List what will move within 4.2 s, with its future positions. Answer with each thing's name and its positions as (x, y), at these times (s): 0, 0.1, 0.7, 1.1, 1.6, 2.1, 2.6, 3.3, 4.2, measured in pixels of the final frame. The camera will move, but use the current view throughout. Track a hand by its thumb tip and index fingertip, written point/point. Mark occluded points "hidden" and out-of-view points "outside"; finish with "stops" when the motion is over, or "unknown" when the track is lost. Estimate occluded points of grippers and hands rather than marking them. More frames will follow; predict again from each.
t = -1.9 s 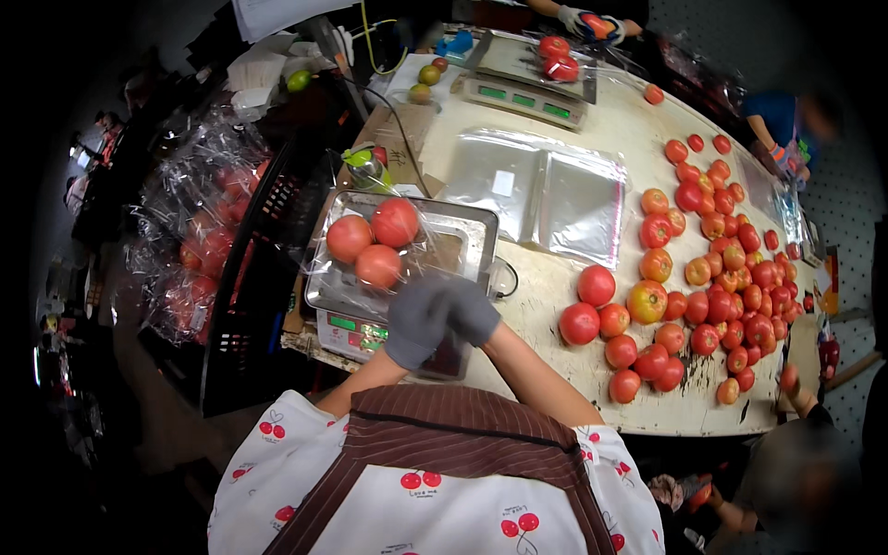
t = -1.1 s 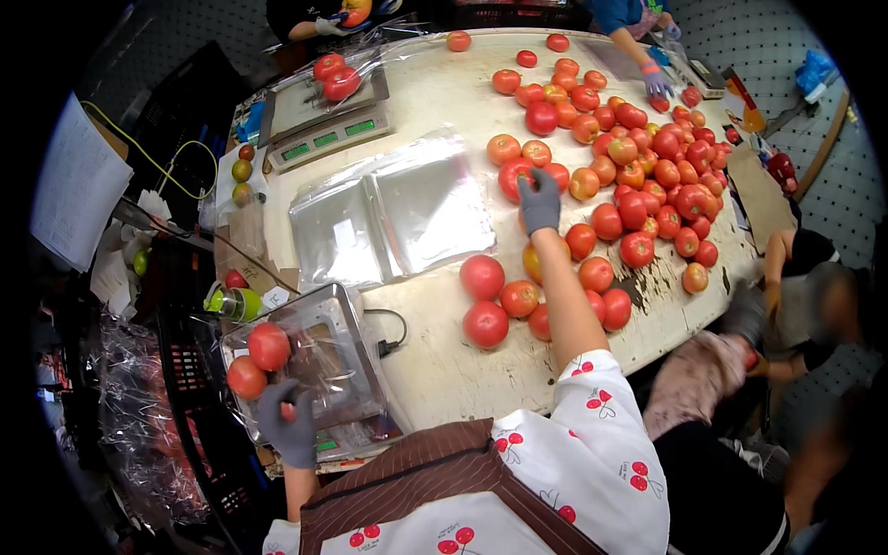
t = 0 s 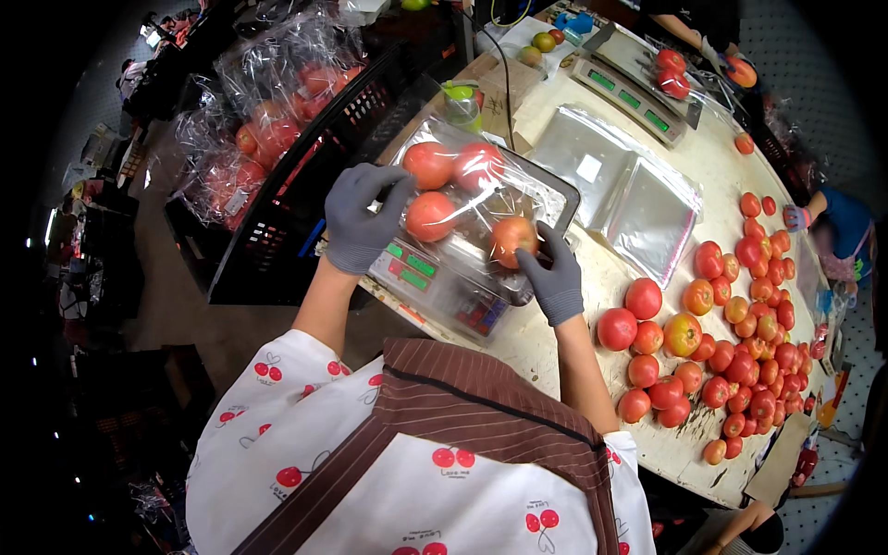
clear plastic bag of tomatoes: (458, 194) (455, 196) (463, 204) (444, 203) (450, 209) (422, 161) (390, 117) (182, 149) (254, 224)
orange-red tomato: (513, 240) (492, 232) (515, 247) (473, 252) (476, 255) hidden hidden hidden hidden
left hand: (399, 180)/(397, 174) (384, 180)/(381, 174) (492, 281)/(498, 227) (482, 231)/(480, 195) (479, 286)/(494, 275) (368, 94)/(367, 96) (443, 175)/(415, 98) (139, 108)/(150, 111) (265, 261)/(263, 235)
right hand: (523, 260)/(546, 232) (536, 258)/(553, 235) (564, 235)/(560, 244) (527, 185)/(524, 199) (561, 221)/(555, 234) (585, 146)/(574, 152) (465, 96)/(456, 92) (364, 190)/(352, 196) (297, 193)/(299, 194)

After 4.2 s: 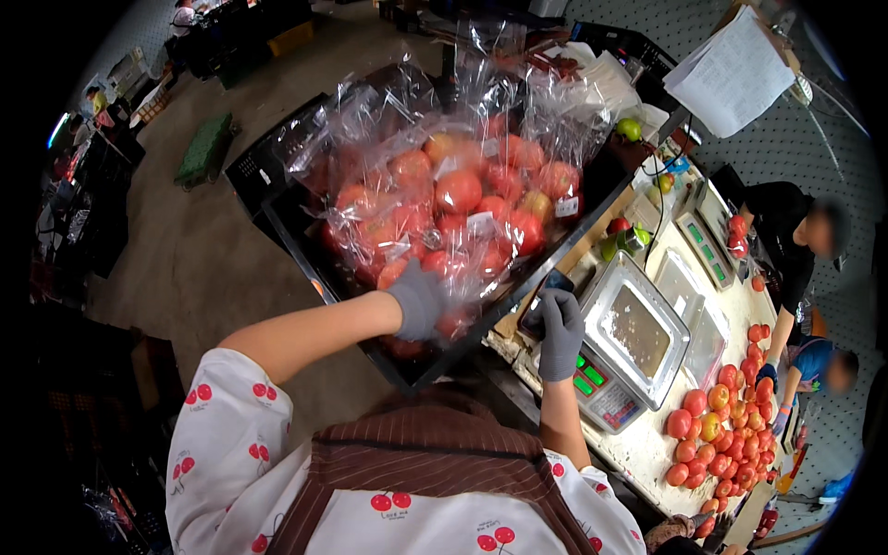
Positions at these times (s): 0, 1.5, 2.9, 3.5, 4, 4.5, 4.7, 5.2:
clear plastic bag of tomatoes: (423, 289) (245, 391) stops
black crate of bagged tomatoes: (444, 229) (344, 268) (267, 364) (156, 331) (109, 276) (92, 237) (82, 234) (75, 229)
left hand: (445, 344)/(427, 304) (232, 310)/(235, 321) (184, 395)/(197, 405) (129, 394)/(134, 400) (92, 342)/(96, 349) (72, 289)/(74, 297) (64, 283)/(66, 289) (60, 270)/(62, 272)
right hand: (546, 297)/(542, 296) (450, 369)/(436, 354) (360, 280)/(373, 260) (184, 248)/(186, 242) (121, 202)/(123, 204) (108, 183)/(110, 183) (97, 182)/(98, 183) (87, 188)/(88, 189)

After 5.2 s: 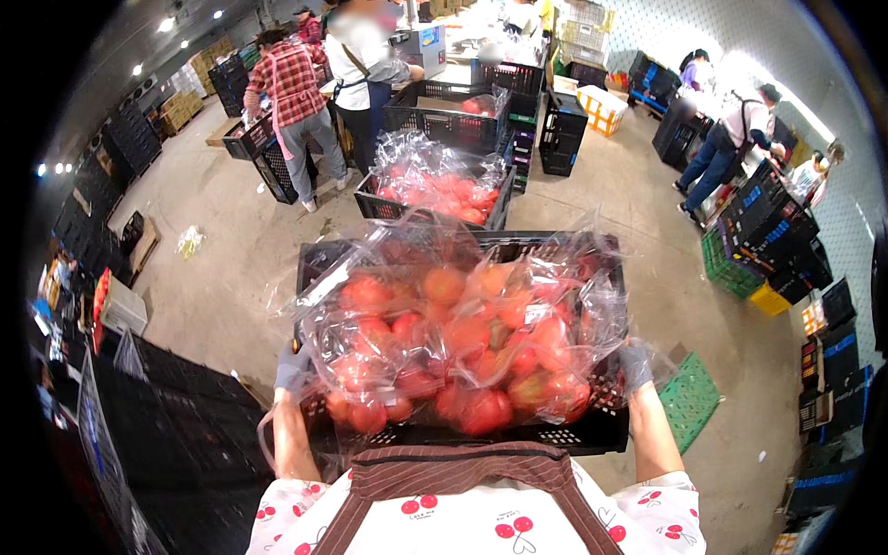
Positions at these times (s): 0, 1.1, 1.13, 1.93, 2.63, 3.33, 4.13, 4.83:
black crate of bagged tomatoes: (461, 347) (446, 178) (449, 178) hidden hidden hidden hidden hidden
left hand: (311, 342)/(312, 343) (370, 165)/(367, 167) (372, 164)/(369, 165) (537, 333)/(550, 333) outside outside unknown
right hand: (610, 348)/(607, 352) (523, 167)/(529, 183) (522, 167)/(528, 184) (430, 428)/(424, 437) outside outside unknown

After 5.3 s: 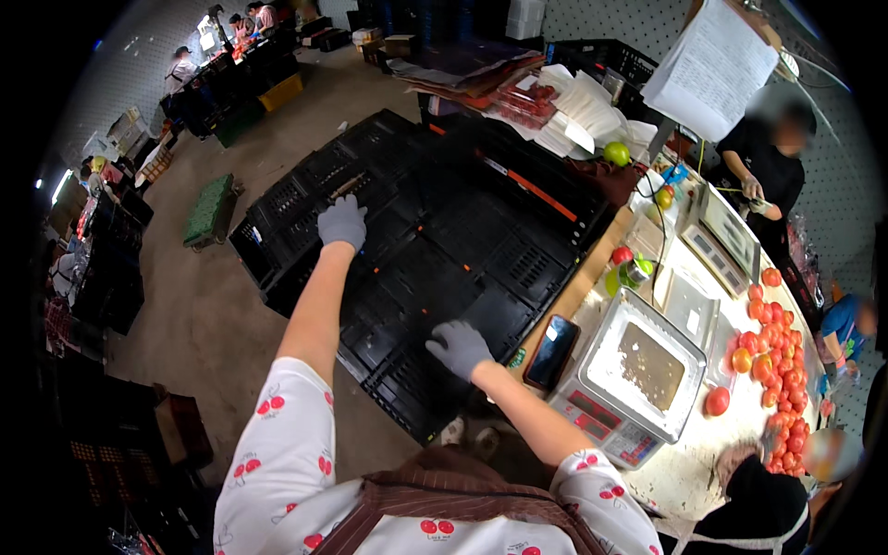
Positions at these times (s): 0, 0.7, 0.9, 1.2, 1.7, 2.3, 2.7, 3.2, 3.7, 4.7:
black folding crate with orange latches: (451, 271) (449, 292) (441, 279) (442, 285) (440, 281) (441, 287) (446, 284) (441, 282) (454, 277) (452, 283)
left hand: (363, 210)/(350, 207) (370, 231)/(357, 207) (461, 346)/(461, 329) (479, 376)/(481, 366) (455, 381)/(440, 387) (422, 402)/(405, 410) (422, 404)/(407, 406) (399, 415)/(377, 396) (451, 90)/(437, 85) (453, 76)/(451, 75)
right hand: (429, 344)/(438, 336) (514, 370)/(528, 361) (484, 320)/(488, 307) (524, 326)/(515, 316) (519, 324)/(510, 310) (520, 328)/(520, 311) (547, 221)/(552, 215) (548, 212)/(531, 192) (527, 213)/(525, 202) (534, 213)/(533, 216)

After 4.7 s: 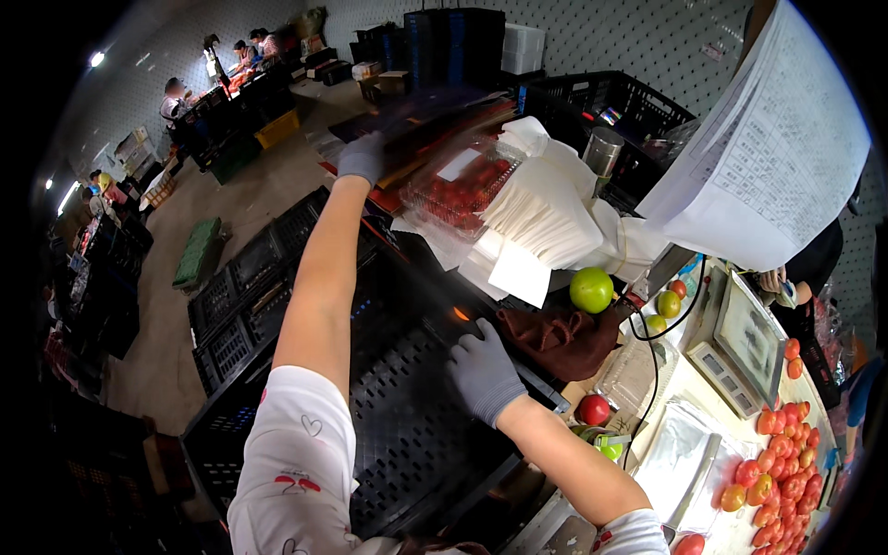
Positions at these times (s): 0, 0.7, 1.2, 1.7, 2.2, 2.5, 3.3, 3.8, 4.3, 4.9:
brown paper sheet: hidden (269, 244) (283, 434) (272, 457) (300, 464) (297, 464) (301, 457) (310, 458) (320, 459) (301, 449)
brown paper sheet: hidden (265, 273) (306, 439) (416, 363) (415, 375) (402, 380) (402, 382) (401, 385) (390, 344) hidden
left hand: (377, 148)/(377, 145) (98, 321)/(95, 289) (257, 519)/(252, 521) (348, 498)/(342, 477) (363, 450)/(346, 407) (379, 440)/(363, 422) (403, 471)/(393, 472) (362, 409)/(350, 377) (436, 436)/(435, 386) (444, 392)/(440, 363)
right hand: (457, 371)/(458, 370) (365, 371)/(377, 324) (335, 371)/(343, 377) (455, 345)/(466, 344) (461, 371)/(473, 348) (440, 368)/(448, 345) (429, 411)/(448, 395) (432, 411)/(448, 404) (418, 389)/(431, 387) outside

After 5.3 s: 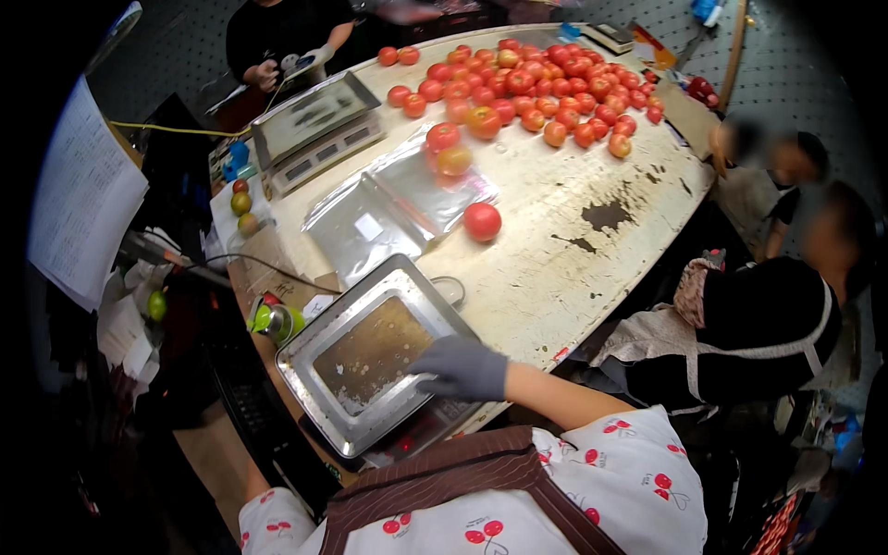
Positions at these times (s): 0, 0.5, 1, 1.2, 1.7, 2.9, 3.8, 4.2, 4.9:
clear plastic bag with white label: (364, 229) (364, 229) (358, 233) (357, 230) (358, 201) (356, 361) (352, 324) (345, 332) (349, 355)
large orange-red tomato: (483, 122) (483, 122) (483, 122) (483, 122) (483, 122) (483, 122) (483, 122) (473, 124) (439, 324)
left hand: (247, 417)/(237, 416) (202, 416)/(205, 411) (301, 455)/(295, 448) (308, 433)/(303, 426) (416, 303)/(427, 278) (411, 358)/(389, 346) (391, 333)/(385, 328) (400, 358)/(392, 362) (383, 339)/(384, 332)
right hand: (420, 388)/(414, 373) (497, 247)/(500, 233) (409, 232)/(407, 221) (402, 217)/(407, 213) (393, 189)/(395, 185) (388, 353)/(390, 370) (461, 194)/(461, 195) (468, 142)/(467, 111) (447, 335)/(409, 301)

